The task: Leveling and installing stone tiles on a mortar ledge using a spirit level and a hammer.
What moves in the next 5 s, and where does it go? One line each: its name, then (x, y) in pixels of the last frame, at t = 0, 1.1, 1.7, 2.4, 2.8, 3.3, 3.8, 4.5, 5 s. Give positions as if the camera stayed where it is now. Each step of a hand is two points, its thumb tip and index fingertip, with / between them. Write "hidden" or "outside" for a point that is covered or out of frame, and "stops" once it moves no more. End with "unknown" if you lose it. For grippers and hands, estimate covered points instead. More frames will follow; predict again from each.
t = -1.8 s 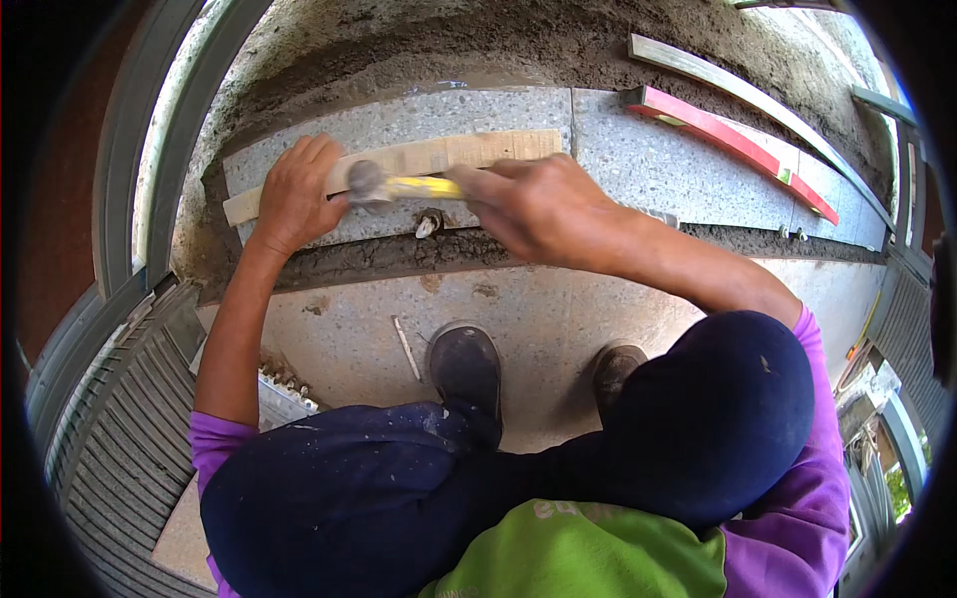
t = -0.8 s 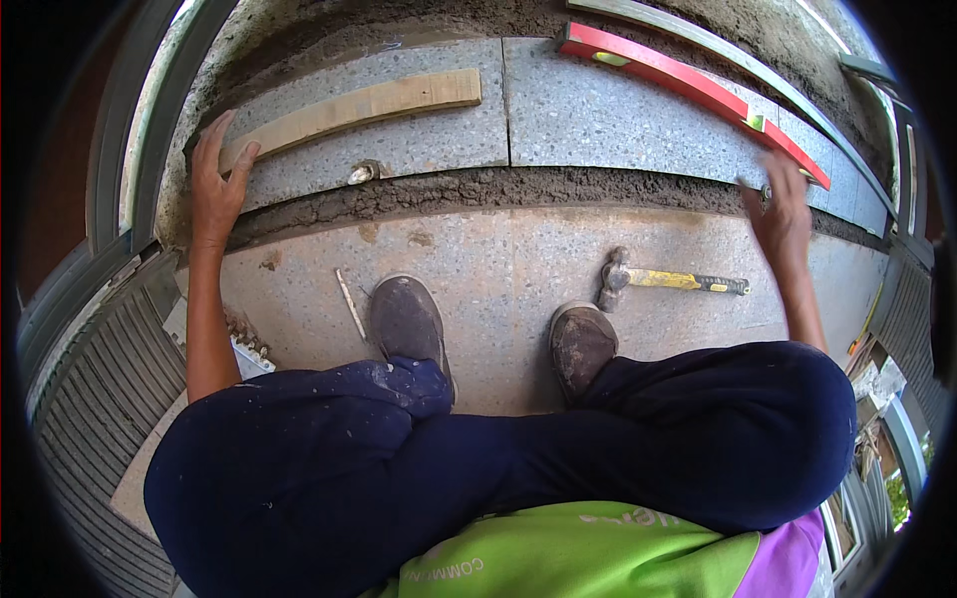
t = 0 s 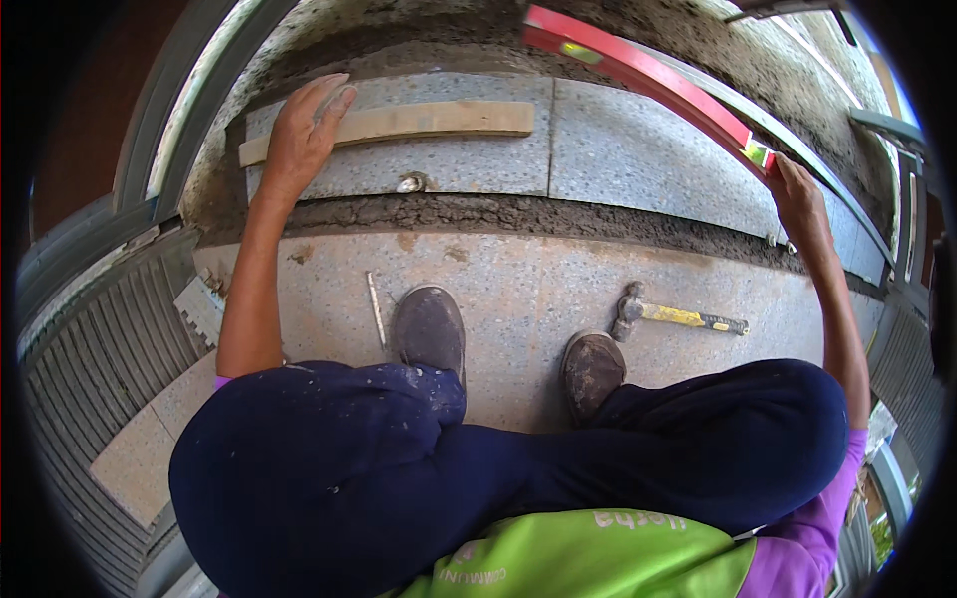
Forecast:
red spirit level: (692, 99) (359, 95) (345, 100) (328, 108) (325, 109) (325, 109) (325, 109) (421, 92) (744, 107)
left hand: (352, 97)/(343, 79) (283, 136)/(269, 128) (282, 138)/(272, 127) (279, 150)/(261, 144) (279, 154)/(260, 149) (278, 155)/(261, 150) (276, 157)/(259, 153) (258, 163)/(236, 153) (360, 143)/(361, 87)
right hand: (772, 175)/(774, 156) (455, 93)/(461, 85) (423, 101)/(440, 86) (430, 109)/(430, 72) (431, 108)/(431, 66) (426, 110)/(423, 65) (399, 117)/(398, 74) (370, 110)/(372, 107) (786, 142)/(787, 130)

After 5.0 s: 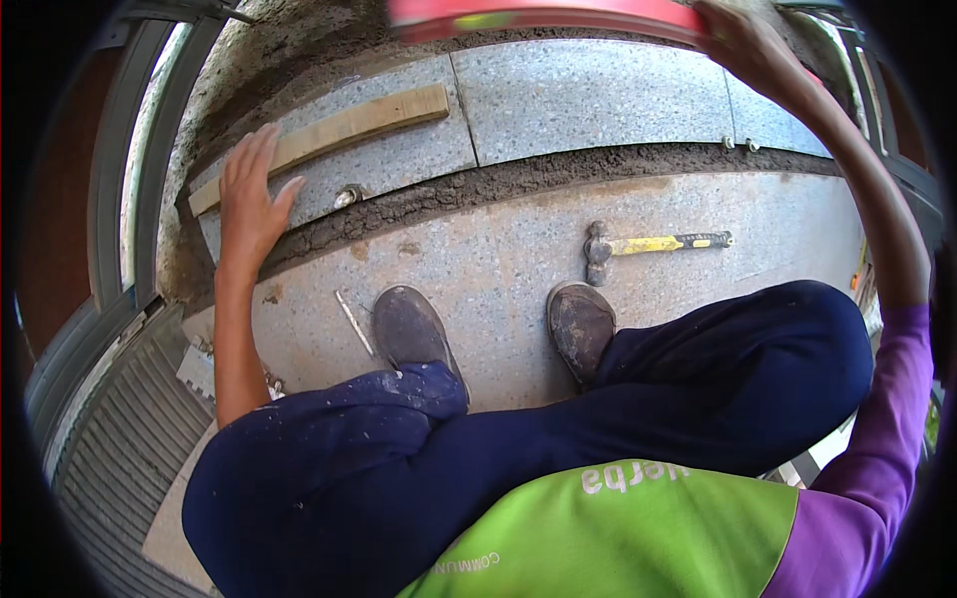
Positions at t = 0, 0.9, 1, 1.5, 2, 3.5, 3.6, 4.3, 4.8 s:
wooden plank: (321, 135) (418, 141) (490, 131) (563, 109) (575, 108) (550, 68) (551, 63) (587, 80) (595, 95)
red spirit level: (636, 15) (738, 92) (737, 89) stops
left hand: (284, 182)/(267, 133) (415, 161)/(423, 117) (502, 147)/(511, 111) (620, 122)/(625, 94) (267, 200)/(221, 190) (280, 218)/(225, 223) unknown
right hand: (693, 33)/(689, 22) (763, 103)/(759, 95) (763, 103)/(756, 92) (672, 115)/(666, 71) (678, 125)/(660, 93) (649, 96)/(634, 62) (646, 92)/(630, 57) (676, 100)/(662, 70) (684, 105)/(668, 76)

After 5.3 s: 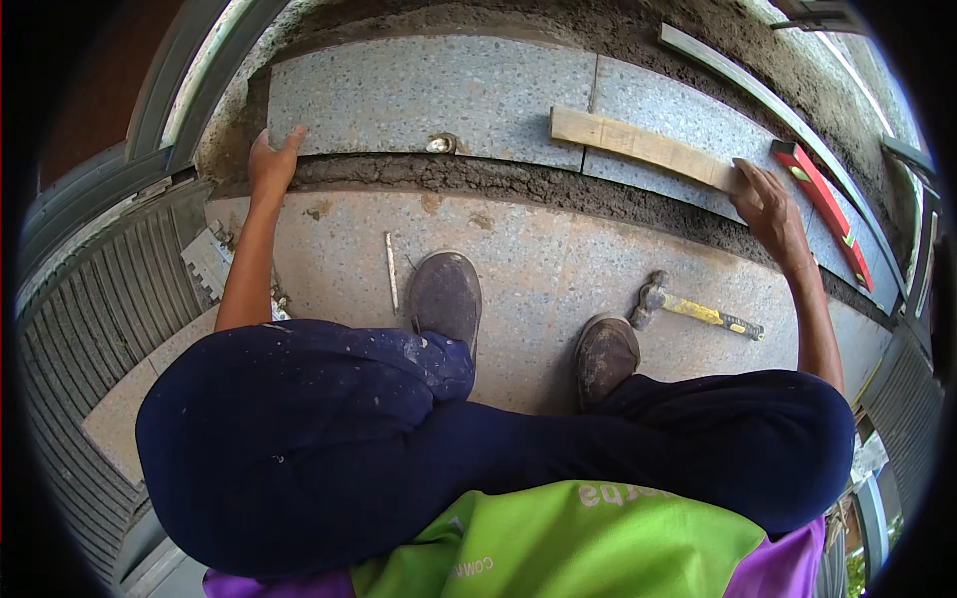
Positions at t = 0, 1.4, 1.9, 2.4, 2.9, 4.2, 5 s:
wooden plank: (653, 149) (430, 54) (830, 346) (789, 384) (805, 375) stops
left hand: (301, 127)/(266, 130) (274, 158)/(260, 146) (309, 105)/(284, 94) (301, 125)/(270, 121) (289, 120)/(263, 118) (267, 77)/(273, 60) (269, 75)/(271, 61)
right hand: (748, 201)/(743, 163) (592, 100)/(595, 78) (801, 364)/(808, 358) (780, 368)/(789, 366) (773, 281)/(777, 280) (698, 194)/(702, 186) (702, 215)/(705, 212)

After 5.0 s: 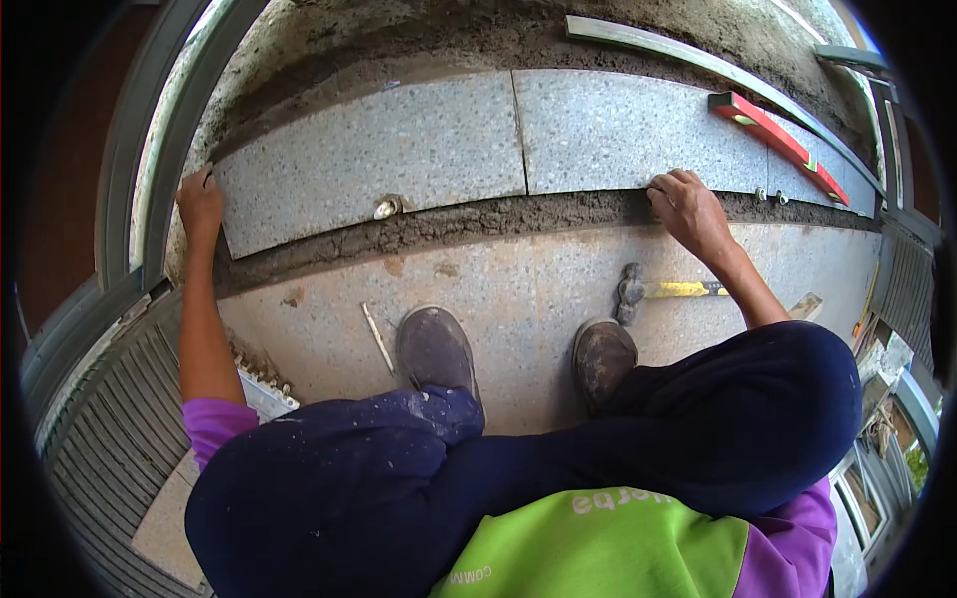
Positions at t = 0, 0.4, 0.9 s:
left hand: (209, 174)/(207, 159) (209, 176)/(207, 160) (226, 164)/(212, 149)
right hand: (657, 192)/(660, 187) (666, 166)/(668, 159) (679, 285)/(682, 257)

